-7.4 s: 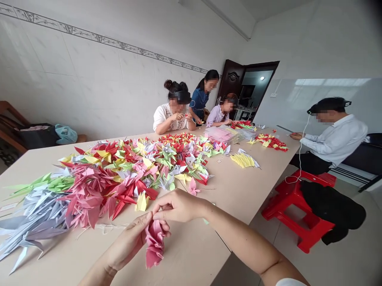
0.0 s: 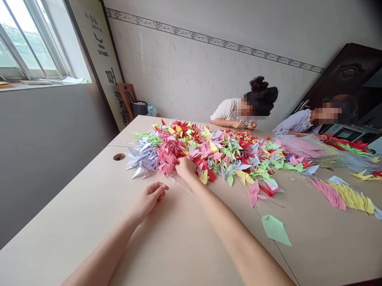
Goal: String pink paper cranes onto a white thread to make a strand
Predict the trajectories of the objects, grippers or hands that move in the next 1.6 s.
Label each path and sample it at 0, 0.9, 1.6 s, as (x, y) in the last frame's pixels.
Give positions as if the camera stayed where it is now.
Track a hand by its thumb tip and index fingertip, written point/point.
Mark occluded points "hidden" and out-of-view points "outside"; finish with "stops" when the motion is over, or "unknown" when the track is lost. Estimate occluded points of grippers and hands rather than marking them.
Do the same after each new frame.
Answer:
pink paper crane strand: (169, 163) (197, 118) (189, 205)
left hand: (168, 184)/(168, 191) (170, 185)/(168, 189) (177, 193)/(181, 192)
right hand: (177, 164)/(176, 165) (210, 104)/(211, 109) (192, 179)/(192, 181)

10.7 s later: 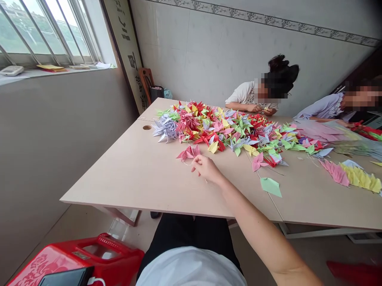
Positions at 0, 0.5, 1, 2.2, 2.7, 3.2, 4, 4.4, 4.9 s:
pink paper crane strand: (189, 154) (206, 158) (208, 155) (205, 156) (210, 157) (210, 156) (211, 160) stops
right hand: (193, 164)/(194, 167) (203, 139)/(203, 138) (232, 122)/(230, 123) (221, 145)/(219, 143) (218, 144)/(216, 149) (216, 146)/(214, 148) (213, 147)/(215, 156) stops

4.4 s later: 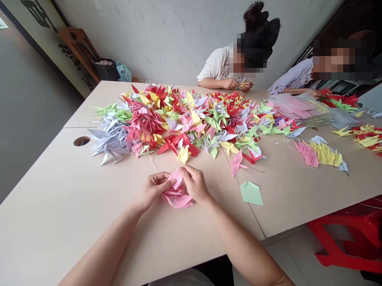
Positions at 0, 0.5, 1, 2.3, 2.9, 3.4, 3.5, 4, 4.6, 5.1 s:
pink paper crane strand: (177, 191) (178, 194) (177, 192) (182, 185) (182, 184) (182, 185) (182, 185) (182, 185) (173, 190) (173, 191)
left hand: (177, 181)/(176, 182) (180, 185)/(176, 191) (171, 173)/(178, 180) (171, 173)/(170, 175) (169, 174)/(170, 176) (169, 175)/(170, 178) (169, 175)/(170, 178) (168, 173)/(168, 177) (168, 172)/(169, 170) (173, 174)/(172, 178)
right hand: (180, 168)/(186, 180) (179, 169)/(185, 181) (179, 168)/(184, 177) (197, 159)/(201, 170) (198, 157)/(203, 169) (198, 155)/(204, 167) (198, 155)/(204, 167) (195, 157)/(200, 168) stops

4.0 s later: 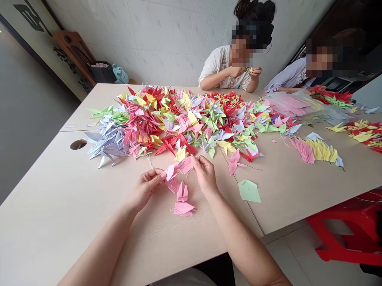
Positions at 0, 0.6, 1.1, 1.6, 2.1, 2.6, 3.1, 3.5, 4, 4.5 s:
pink paper crane strand: (180, 185) (171, 191) (171, 192) (171, 191) (169, 191) (167, 190) stops
right hand: (192, 157)/(198, 168) (193, 158)/(197, 168) (194, 157)/(197, 167) (194, 157)/(199, 168) (192, 158)/(197, 169) (193, 158)/(199, 170) (184, 163)/(184, 173) (189, 166)/(188, 169) (180, 171)/(180, 173) (180, 168)/(178, 171)

